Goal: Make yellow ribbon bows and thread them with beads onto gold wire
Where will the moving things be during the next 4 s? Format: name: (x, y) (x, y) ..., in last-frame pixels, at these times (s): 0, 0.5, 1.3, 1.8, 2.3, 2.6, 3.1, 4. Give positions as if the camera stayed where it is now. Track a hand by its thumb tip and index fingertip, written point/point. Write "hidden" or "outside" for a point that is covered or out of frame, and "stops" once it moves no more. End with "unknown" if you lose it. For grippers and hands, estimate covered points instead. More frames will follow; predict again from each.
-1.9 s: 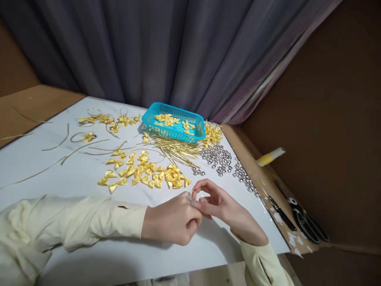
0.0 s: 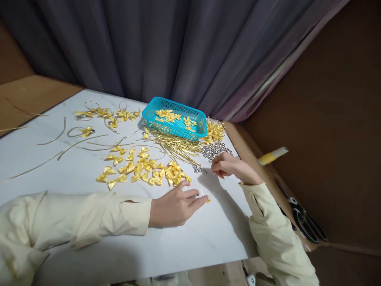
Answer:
yellow ribbon bow: (207, 201) (207, 201) (205, 200) (200, 198) (199, 199) (199, 200) (197, 181) (195, 172)
silver bead: hidden hidden (202, 166) (218, 155) (219, 155) (216, 155) (208, 155) (197, 166)
thin gold wire: (213, 189) hidden hidden (208, 180) (208, 181) (208, 181) (203, 166) (200, 166)
left hand: (192, 204)/(207, 198) (193, 204)/(207, 198) (191, 204)/(203, 199) (195, 200)/(201, 200) (194, 200)/(200, 202) (194, 200)/(200, 202) (201, 186)/(203, 172) (200, 177)/(200, 162)
right hand: (214, 170)/(217, 176) (206, 171)/(208, 171) (205, 170)/(205, 170) (221, 154)/(220, 151) (222, 154)/(225, 150) (221, 154)/(223, 151) (216, 156)/(216, 151) (205, 160)/(204, 159)

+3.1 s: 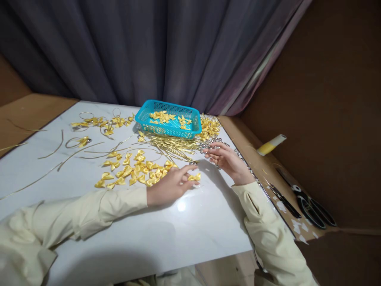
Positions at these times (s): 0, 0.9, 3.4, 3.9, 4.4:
yellow ribbon bow: (194, 178) (191, 170) (187, 238) (183, 206) (178, 190)
silver bead: (202, 151) (192, 163) hidden (193, 213) (179, 193)
thin gold wire: (198, 163) (195, 162) hidden (222, 230) (224, 183)
left hand: (197, 182)/(199, 169) (196, 173)/(196, 159) (191, 229)/(190, 250) (184, 191)/(196, 208) (179, 184)/(182, 186)
right hand: (211, 151)/(211, 146) (199, 156)/(198, 156) unknown

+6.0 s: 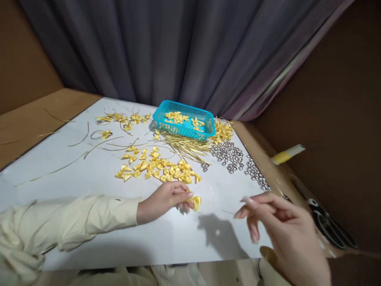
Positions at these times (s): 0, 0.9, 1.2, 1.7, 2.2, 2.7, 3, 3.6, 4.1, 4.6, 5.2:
yellow ribbon bow: (195, 202) (193, 202) (193, 203) (191, 197) (190, 195) (192, 201) (196, 205) (198, 206) (200, 215) (197, 204) (197, 203)
silver bead: (188, 207) hidden hidden hidden hidden hidden hidden hidden (192, 222) (200, 216) (183, 219)
thin gold wire: (219, 209) (195, 211) (194, 212) (191, 207) (189, 203) (190, 206) (190, 210) (191, 211) (195, 220) (199, 190) (188, 213)
left hand: (197, 193)/(189, 199) (193, 195)/(188, 199) (192, 196)/(187, 199) (191, 194)/(187, 198) (187, 193)/(185, 197) (183, 199)/(189, 203) (183, 210)/(195, 211) (183, 212)/(199, 214) (188, 207)/(196, 212) (185, 198)/(192, 203) (190, 197)/(193, 196)
right hand: (244, 200)/(243, 212) (196, 210)/(197, 232) (195, 210)/(198, 231) (192, 208)/(193, 230) (190, 205)/(191, 227) (192, 210)/(185, 222) (193, 217)/(185, 230) (198, 216)/(194, 215) (194, 195)/(196, 172) (211, 164)/(205, 174) (191, 186)/(198, 203)

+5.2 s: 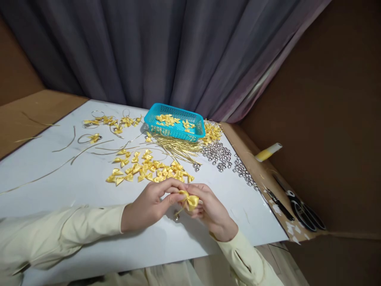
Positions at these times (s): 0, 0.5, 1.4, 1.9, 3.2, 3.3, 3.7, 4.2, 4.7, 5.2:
yellow ribbon bow: (189, 200) (195, 227) (191, 195) (185, 188) (185, 187) (185, 187) (186, 186) (186, 186) (187, 190) (188, 197)
silver bead: (177, 217) (173, 227) (187, 204) (184, 196) (184, 198) (185, 196) (186, 196) (177, 194) (177, 198) (177, 204)
thin gold wire: (181, 211) (192, 200) (199, 178) (183, 193) hidden hidden hidden (196, 214) (189, 184) (193, 198)
left hand: (183, 195)/(186, 194) (188, 213)/(189, 223) (186, 191)/(186, 195) (185, 185)/(179, 190) (185, 186)/(179, 188) (184, 185)/(179, 188) (185, 185)/(179, 186) (185, 180)/(181, 181) (188, 183)/(184, 185) (190, 187)/(183, 191)
right hand: (183, 185)/(190, 200) (188, 174)/(204, 189) (227, 148)/(219, 153) (181, 204)/(181, 210) (184, 202)/(185, 213) (186, 203)/(185, 211) (188, 202)/(205, 220) (227, 203)/(213, 226) (208, 186)/(207, 207) (191, 195)/(195, 215)

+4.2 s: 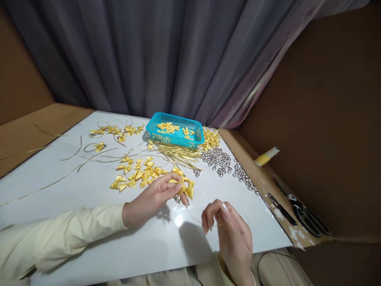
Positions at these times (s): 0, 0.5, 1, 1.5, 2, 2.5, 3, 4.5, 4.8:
yellow ribbon bow: (186, 191) (187, 194) (188, 201) (188, 212) (187, 215) (192, 204) (192, 207) (188, 219) (192, 201)
silver bead: (177, 198) (178, 202) (178, 207) (177, 216) (179, 212) (188, 207) (189, 211) (182, 224) (190, 206)
thin gold wire: (196, 217) (189, 188) (193, 201) (203, 202) (208, 202) (198, 200) hidden hidden hidden
left hand: (185, 184)/(182, 186) (188, 187)/(185, 189) (189, 190)/(183, 195) (190, 200)/(185, 204) (190, 210)/(182, 208) (188, 198)/(186, 204) (188, 199)/(185, 208) (190, 213)/(177, 226) (186, 204)/(189, 193)
right hand: (224, 206)/(213, 228) (207, 189)/(207, 210) (191, 199)/(195, 219) (207, 177)/(205, 188) (227, 166)/(222, 177) (203, 204)/(202, 201) (185, 211)/(191, 216) (187, 218)/(188, 229) (195, 204)/(194, 215)

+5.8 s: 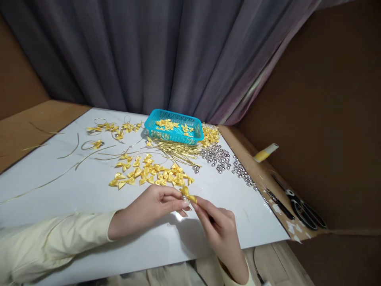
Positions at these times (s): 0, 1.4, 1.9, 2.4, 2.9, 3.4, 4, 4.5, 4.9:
yellow ribbon bow: (188, 195) (184, 202) (177, 205) (177, 207) (186, 202) (184, 201) (182, 206) (186, 196) (173, 198)
silver bead: (185, 199) (182, 209) (184, 204) (184, 202) (182, 207) (179, 206) (174, 207) (182, 198) (171, 208)
left hand: (189, 203)/(188, 210) (186, 196)/(181, 209) (183, 194)/(178, 208) (184, 195)/(177, 208) (185, 195)/(183, 205) (185, 191)/(181, 207) (187, 193)/(179, 210) (178, 193)/(185, 189) (175, 193)/(177, 205)
right hand: (198, 206)/(188, 200) (189, 205)/(188, 214) (186, 208)/(183, 206) (186, 205)/(184, 208) (186, 217)/(186, 198) (171, 222)/(166, 225) (175, 217)/(179, 240) (186, 204)/(186, 220) (168, 210)/(171, 213)

